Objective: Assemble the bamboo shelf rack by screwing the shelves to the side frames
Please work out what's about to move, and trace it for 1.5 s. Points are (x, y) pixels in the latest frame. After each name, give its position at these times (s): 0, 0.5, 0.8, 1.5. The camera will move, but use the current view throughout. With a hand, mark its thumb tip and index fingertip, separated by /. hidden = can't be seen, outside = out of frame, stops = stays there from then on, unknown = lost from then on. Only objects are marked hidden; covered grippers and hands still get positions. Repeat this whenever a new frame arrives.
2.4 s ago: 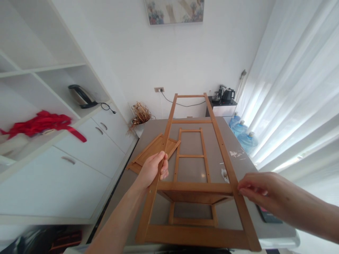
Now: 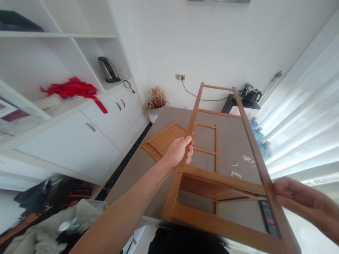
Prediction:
bamboo ladder-shaped side frame: (218, 145) (219, 145) (220, 144) (223, 139)
left hand: (192, 138)/(193, 145) (192, 137)/(193, 144) (193, 135)/(195, 142) (196, 129)/(197, 137)
right hand: (279, 199)/(274, 194) (280, 201)/(276, 194) (281, 202)/(276, 192) (283, 207)/(281, 193)

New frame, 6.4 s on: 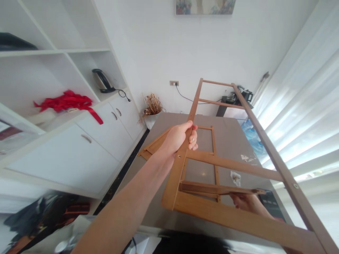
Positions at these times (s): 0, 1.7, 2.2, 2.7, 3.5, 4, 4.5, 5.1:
bamboo ladder-shaped side frame: (225, 138) (209, 144) (208, 143) (210, 143) (215, 145) (211, 144) (208, 142) (209, 140)
bamboo shelf panel: (220, 189) hidden hidden (221, 187) (221, 186) (221, 185) (218, 183) (213, 182)
small metal screw: (296, 186) (256, 182) (254, 182) (260, 185) (272, 190) (263, 184) hidden hidden
left hand: (192, 122)/(196, 129) (186, 133)/(189, 138) (186, 132)/(188, 138) (186, 132)/(188, 138) (190, 136)/(194, 142) (187, 136)/(190, 142) (185, 135)/(188, 140) (183, 135)/(186, 139)

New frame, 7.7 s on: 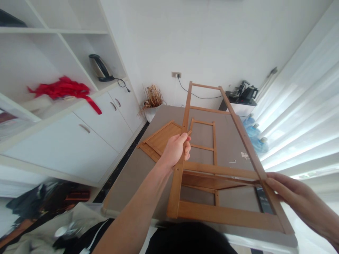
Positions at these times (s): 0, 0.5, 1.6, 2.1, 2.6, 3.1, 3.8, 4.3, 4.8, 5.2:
bamboo ladder-shaped side frame: (212, 141) (215, 143) (218, 141) (217, 149) (207, 154) (199, 145) (219, 133) (216, 139) stops
bamboo shelf panel: (215, 182) (215, 182) (215, 182) (215, 182) (206, 178) (200, 168) (212, 172) (209, 180) (208, 182) (207, 182)
small metal screw: hidden hidden (268, 183) (249, 194) (238, 195) (232, 176) (266, 172) (265, 180) stops
left hand: (189, 134)/(191, 141) (192, 137)/(191, 144) (197, 136)/(195, 144) (199, 141)/(196, 148) (188, 147)/(190, 154) (175, 140)/(179, 145) (191, 125)/(195, 132) (190, 131)/(193, 138) stops
right hand: (267, 181)/(257, 181) (268, 183)/(256, 182) (268, 165)/(263, 169) (239, 168)/(238, 166) (221, 195)/(217, 176) (220, 175)/(213, 172) (238, 180)/(237, 184) (237, 188)/(236, 191) stops

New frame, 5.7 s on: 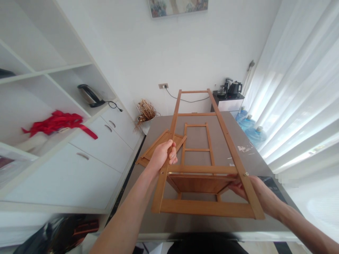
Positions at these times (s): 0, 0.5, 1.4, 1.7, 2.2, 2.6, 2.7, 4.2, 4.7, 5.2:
left hand: (174, 140)/(176, 147) (173, 141)/(175, 147) (173, 141)/(176, 147) (175, 140)/(178, 146) (175, 138)/(177, 144) (175, 138)/(177, 145) (175, 138)/(177, 145) (168, 143)/(171, 153) unknown
right hand: (232, 187)/(231, 187) (245, 169)/(242, 182) (252, 159)/(248, 162) (241, 169)/(242, 168) (236, 171)/(237, 169) (236, 172)/(237, 169) (236, 172)/(237, 169) (163, 171)/(165, 180) (157, 176)/(158, 185) (159, 170)/(164, 178)

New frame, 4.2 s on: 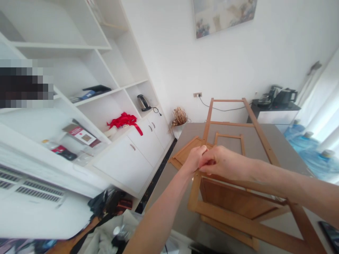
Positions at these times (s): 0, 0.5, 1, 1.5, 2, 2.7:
bamboo ladder-shaped side frame: (236, 155) (236, 156) (236, 156) (232, 156) (238, 159) (237, 180)
bamboo shelf panel: (237, 200) (237, 200) (237, 200) (237, 200) (237, 200) (240, 212)
small metal screw: hidden hidden (196, 175) (198, 177) (197, 180) (199, 184)
right hand: (205, 169)/(206, 178) (200, 172)/(199, 180) (202, 168)/(205, 176) (200, 176)/(210, 183) (197, 182)/(208, 186) (198, 186)/(210, 196)

